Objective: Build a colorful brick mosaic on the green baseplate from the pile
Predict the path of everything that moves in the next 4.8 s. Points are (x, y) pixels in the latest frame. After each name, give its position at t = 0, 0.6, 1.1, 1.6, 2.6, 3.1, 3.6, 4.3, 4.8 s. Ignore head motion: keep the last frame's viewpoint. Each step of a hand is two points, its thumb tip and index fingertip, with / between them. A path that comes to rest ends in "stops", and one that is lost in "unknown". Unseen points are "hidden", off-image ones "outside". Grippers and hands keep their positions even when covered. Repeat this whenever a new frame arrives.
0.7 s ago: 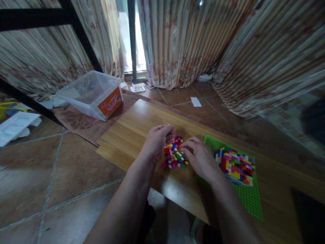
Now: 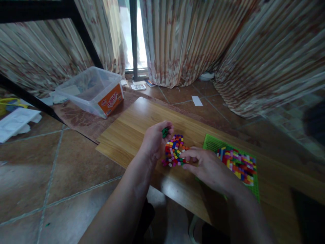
bunch of dark green bricks: (166, 132) (168, 133) (170, 134) (177, 140) (166, 134) (167, 135) (167, 135) (181, 145) (161, 132)
small green brick: hidden (181, 163) (186, 156) (192, 148) hidden hidden hidden hidden hidden
small green brick: hidden hidden hidden hidden (178, 156) (178, 156) (178, 157) (184, 143) hidden
left hand: (169, 122)/(171, 125) (173, 124)/(175, 126) (177, 124)/(175, 128) (181, 129)/(183, 134) (169, 125)/(171, 124) (170, 125)/(172, 125) (171, 125)/(172, 125) (180, 133)/(185, 136) (161, 124)/(164, 123)
right hand: (185, 164)/(180, 162) (184, 166)/(181, 165) (181, 165)/(178, 164) (192, 150)/(191, 149) (180, 159)/(177, 155) (181, 159)/(179, 159) (180, 159)/(175, 159) (188, 146)/(185, 144) (180, 155)/(174, 151)

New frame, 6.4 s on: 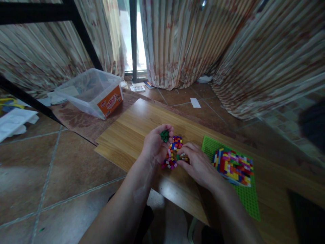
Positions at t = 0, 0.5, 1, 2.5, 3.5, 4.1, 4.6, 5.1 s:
bunch of dark green bricks: (165, 136) (165, 136) (166, 136) (175, 144) (159, 133) (159, 133) (163, 135) (162, 134)
small green brick: (178, 157) (176, 157) (178, 156) (184, 143) (190, 141) (178, 140) (203, 140) (190, 143)
left hand: (168, 127)/(169, 126) (168, 128)/(170, 126) (169, 128)/(170, 126) (175, 133)/(180, 136) (160, 125)/(163, 124) (161, 123)/(162, 124) (165, 126)/(166, 125) (165, 126)/(167, 125)
right hand: (180, 160)/(178, 156) (180, 160)/(178, 160) (179, 158)/(176, 157) (183, 146)/(181, 141) (191, 143)/(188, 142) (179, 141)/(177, 140) (202, 141)/(203, 141) (191, 143)/(189, 143)

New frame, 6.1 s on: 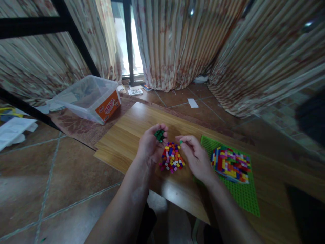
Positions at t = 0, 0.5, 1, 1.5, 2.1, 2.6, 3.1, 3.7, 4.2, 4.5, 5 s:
bunch of dark green bricks: (159, 136) (185, 145) (211, 161) (213, 160) (211, 160) (209, 156) (208, 153) (216, 157) (215, 159) (216, 162) (217, 163)
small green brick: (181, 142) (253, 160) (268, 167) (235, 160) (233, 159) (232, 160) hidden hidden hidden hidden hidden
small green brick: hidden hidden hidden hidden hidden hidden hidden hidden (222, 155) (227, 153) (229, 154)
left hand: (161, 127)/(163, 127) (190, 138)/(192, 138) (216, 153)/(220, 155) (219, 152)/(222, 155) (217, 152)/(220, 154) (213, 148)/(218, 150) (211, 145)/(218, 146) (218, 148)/(228, 147) (220, 148)/(226, 149) (231, 153)/(228, 156) (237, 153)/(227, 157)
right hand: (182, 144)/(179, 143) (249, 163)/(251, 156) (268, 168)/(262, 165) (238, 162)/(232, 160) (237, 163)/(233, 161) (241, 156)/(243, 147) (236, 156)/(234, 149) (225, 158)/(220, 149) (227, 158)/(220, 154) (231, 156)/(226, 152) (231, 158)/(225, 154)

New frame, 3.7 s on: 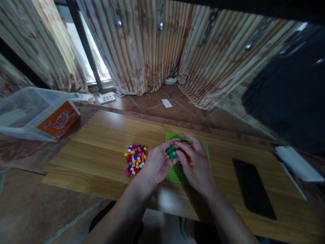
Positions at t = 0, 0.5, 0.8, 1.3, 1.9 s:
bunch of dark green bricks: (172, 152) (171, 154) (170, 157) (170, 158) (165, 153)
small green brick: hidden (176, 149) (179, 146) (180, 148) (187, 150)
left hand: (173, 143)/(179, 141) (174, 144)/(178, 143) (180, 146)/(179, 149) (183, 145)/(178, 150) (174, 143)/(174, 145)
right hand: (178, 151)/(174, 144) (179, 151)/(175, 148) (181, 149)/(178, 146) (182, 150)/(178, 148) (189, 151)/(188, 150)

